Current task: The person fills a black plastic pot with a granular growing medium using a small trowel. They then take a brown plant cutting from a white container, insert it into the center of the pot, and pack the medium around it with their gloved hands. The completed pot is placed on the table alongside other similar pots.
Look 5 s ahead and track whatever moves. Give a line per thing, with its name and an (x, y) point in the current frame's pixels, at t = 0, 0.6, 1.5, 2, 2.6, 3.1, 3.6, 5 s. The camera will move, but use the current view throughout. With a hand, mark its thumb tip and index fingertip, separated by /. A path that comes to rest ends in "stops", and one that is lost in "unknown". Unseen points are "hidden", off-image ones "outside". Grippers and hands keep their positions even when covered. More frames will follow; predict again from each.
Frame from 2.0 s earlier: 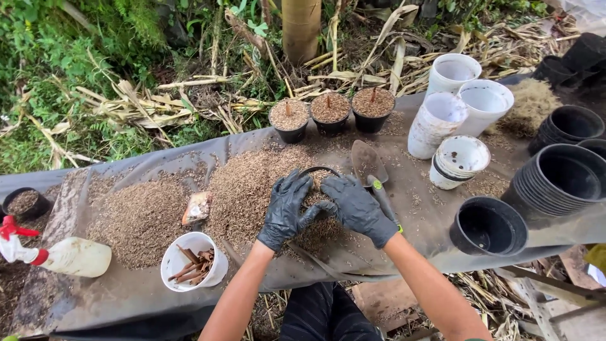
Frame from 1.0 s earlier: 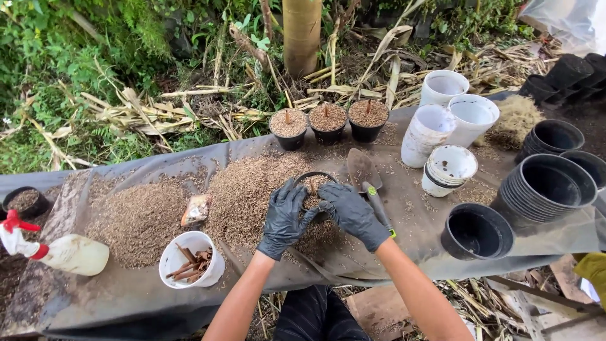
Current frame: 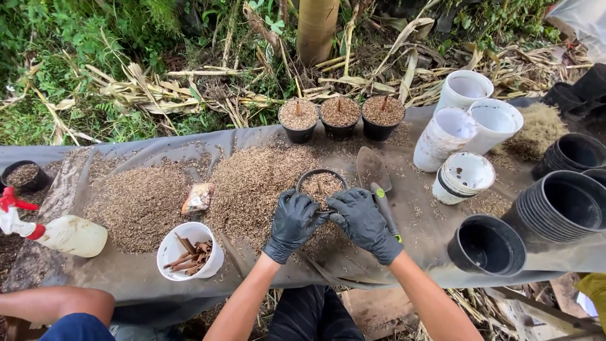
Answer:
left hand: (323, 214)/(317, 207) (327, 211)/(318, 175) (328, 206)/(321, 180) (324, 206)/(319, 181) (325, 209)/(323, 177) (322, 208)/(310, 189) (319, 213)/(317, 199) (336, 220)/(308, 175)
right hand: (327, 217)/(326, 201) (328, 201)/(325, 174) (318, 207)/(317, 177) (319, 206)/(318, 178) (328, 202)/(328, 176) (329, 212)/(333, 188) (328, 220)/(325, 197) (311, 156)/(309, 146)

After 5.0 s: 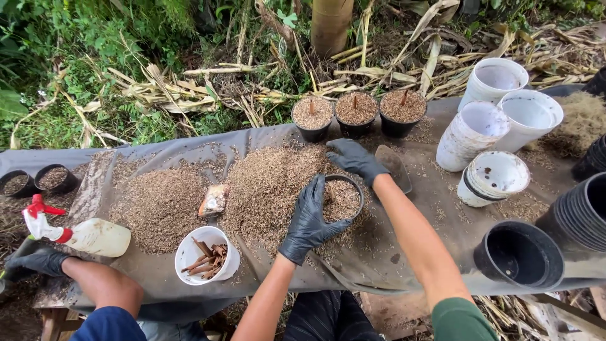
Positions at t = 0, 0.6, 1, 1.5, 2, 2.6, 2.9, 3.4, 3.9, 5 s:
black plastic pot filled with granular medium: (338, 199) (339, 198) (337, 200) (337, 198) (339, 197) (341, 198) (339, 197) (344, 211) (338, 206) (335, 210)
left hand: (352, 225)/(323, 177) (355, 226)/(324, 179) (356, 223)/(321, 179) (363, 212)/(316, 176) (362, 210)/(315, 173) (362, 217)/(322, 178) (360, 217)/(316, 177) (358, 241)/(324, 188) (360, 230)/(316, 186) (355, 236)/(308, 190)
right hand: (326, 155)/(324, 144) (320, 171)/(319, 164) (334, 180)/(332, 171) (343, 166)/(339, 150) (341, 187)/(332, 177) (361, 177)/(355, 165) (366, 174)/(359, 162) (312, 184)/(303, 159) (324, 184)/(323, 171) (341, 174)/(339, 172)

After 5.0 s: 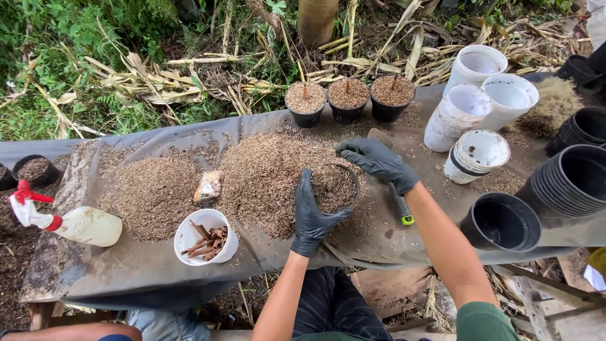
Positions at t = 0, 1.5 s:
left hand: (354, 211)/(307, 169) (356, 203)/(320, 161)
right hand: (339, 152)/(337, 151) (345, 166)/(338, 156)

